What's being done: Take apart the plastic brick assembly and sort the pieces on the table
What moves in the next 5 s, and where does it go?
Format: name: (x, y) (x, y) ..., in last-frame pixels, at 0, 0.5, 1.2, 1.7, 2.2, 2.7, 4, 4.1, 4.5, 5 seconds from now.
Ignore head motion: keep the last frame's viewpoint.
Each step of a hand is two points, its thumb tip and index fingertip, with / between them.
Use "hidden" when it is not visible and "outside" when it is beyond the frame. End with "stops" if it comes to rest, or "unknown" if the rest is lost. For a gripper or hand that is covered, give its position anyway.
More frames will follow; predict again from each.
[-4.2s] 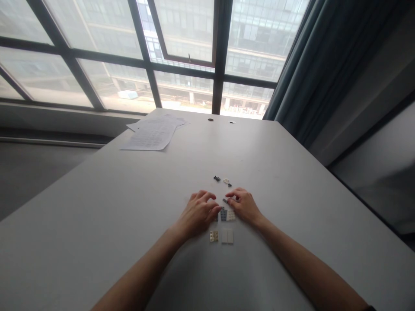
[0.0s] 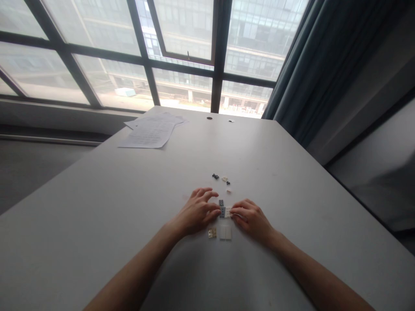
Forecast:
left hand: (219, 212)/(221, 214) (220, 213)/(221, 214) (221, 213)/(221, 215) (216, 201)/(218, 198) (194, 187)/(194, 188) stops
right hand: (234, 215)/(228, 213) (232, 217)/(226, 216) (231, 218)/(226, 217) (235, 212)/(230, 210) (242, 202)/(238, 201) (240, 202)/(236, 201) (239, 203)/(235, 202) (239, 204)/(235, 202) (239, 204)/(235, 203) (234, 204)/(224, 201)

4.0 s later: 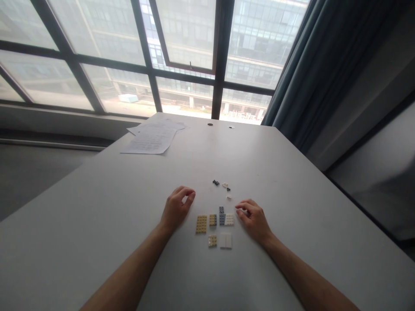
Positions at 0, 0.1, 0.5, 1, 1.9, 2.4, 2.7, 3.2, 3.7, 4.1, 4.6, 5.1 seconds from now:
small black brick: (217, 183) (217, 183) (217, 183) (217, 183) (217, 183) (217, 183) (217, 183) (213, 195) (216, 195) (221, 197) (221, 199) (223, 200)
right hand: (239, 210)/(235, 209) (239, 210)/(235, 209) (239, 211)/(235, 209) (235, 210)/(224, 208) (240, 203)/(233, 200) (237, 194)/(231, 189) (233, 193)/(227, 190) (235, 196)/(229, 192) (232, 199)/(228, 195) (222, 199)/(221, 196) (222, 196)/(221, 201) (224, 201)/(221, 199)

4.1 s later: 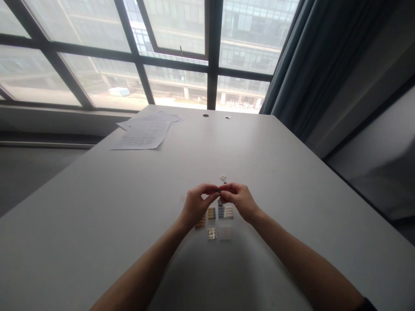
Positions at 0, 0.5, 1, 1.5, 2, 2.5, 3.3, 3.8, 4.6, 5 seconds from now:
small dark green piece: (212, 175) (212, 175) (212, 175) (212, 175) (207, 186) (202, 189) (201, 188) (201, 189) (227, 264) (223, 255)
small dark green piece: (225, 183) (225, 183) (225, 183) (225, 183) (226, 184) (226, 184) (235, 184) (236, 187) (240, 247) (234, 253)
left hand: (218, 193)/(219, 191) (218, 191)/(218, 193) (212, 190)/(212, 190) (204, 186)/(205, 187) (202, 189)/(207, 183) (202, 190)/(203, 190) (201, 190)/(203, 189) (201, 191)/(202, 189) (228, 267)/(230, 267) (222, 257)/(225, 256)
right hand: (220, 193)/(219, 189) (219, 190)/(219, 195) (222, 194)/(219, 193) (222, 192)/(219, 193) (228, 188)/(224, 185) (231, 183)/(223, 184) (242, 184)/(236, 181) (239, 187)/(236, 188) (247, 252)/(244, 253) (239, 256)/(237, 256)

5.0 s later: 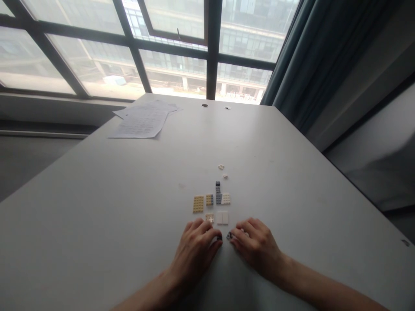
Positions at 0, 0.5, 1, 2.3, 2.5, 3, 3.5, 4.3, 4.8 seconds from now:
small dark green piece: (219, 238) (220, 236) (220, 236) (219, 210) stops
small dark green piece: (230, 236) (224, 236) (224, 237) (223, 210) stops
left hand: (218, 240)/(221, 239) (218, 239)/(222, 238) (220, 241)/(223, 235) (221, 212)/(221, 211) (221, 211)/(222, 209) (205, 219)/(207, 215) (210, 234)/(214, 228) (196, 212)/(200, 202) (181, 194)/(179, 183)
right hand: (234, 238)/(232, 238) (227, 237)/(226, 238) (230, 236)/(226, 233) (234, 233)/(223, 228) (234, 233)/(223, 228) (232, 230)/(221, 225) (236, 230)/(226, 223) (239, 214)/(231, 206) (226, 175)/(223, 174)

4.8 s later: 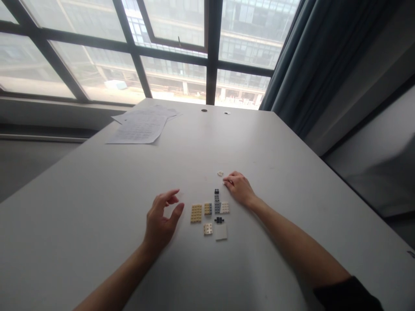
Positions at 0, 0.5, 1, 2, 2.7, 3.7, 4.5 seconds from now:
small white brick: (225, 183) (228, 188) (225, 198) stops
white ring-shaped piece: (220, 174) (220, 174) (220, 174) (223, 179) (223, 188) stops
left hand: (179, 204)/(177, 192) (180, 204)/(180, 193) (182, 204)/(182, 195) (182, 205)/(184, 196) (182, 206)/(185, 198) stops
right hand: (225, 182)/(222, 181) (231, 189)/(226, 184) (227, 198)/(224, 198) (224, 180)/(222, 180) (227, 186)/(225, 187) (239, 197)/(236, 197) (233, 202)/(223, 194)

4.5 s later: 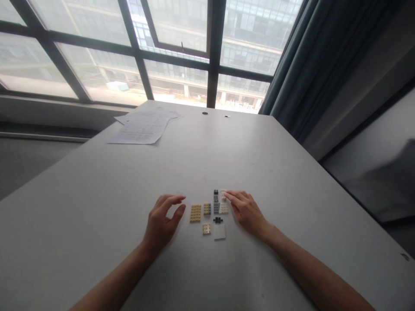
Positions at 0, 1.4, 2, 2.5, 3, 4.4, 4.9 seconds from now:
small grey studded plate: (216, 199) (216, 199) (216, 199) (216, 199) (216, 199) (215, 199) (251, 197)
small black brick: (216, 192) (224, 190) (251, 188) stops
small white brick: (224, 200) (224, 200) (224, 200) (225, 199) (267, 198) (267, 199) hidden
white ring-shaped piece: (223, 192) (264, 190) stops
right hand: (232, 203)/(223, 195) (229, 195)/(221, 191) (258, 190)/(249, 188) (224, 197)/(222, 198) (271, 199)/(269, 200) (220, 205)/(212, 202) (255, 201)/(247, 198)

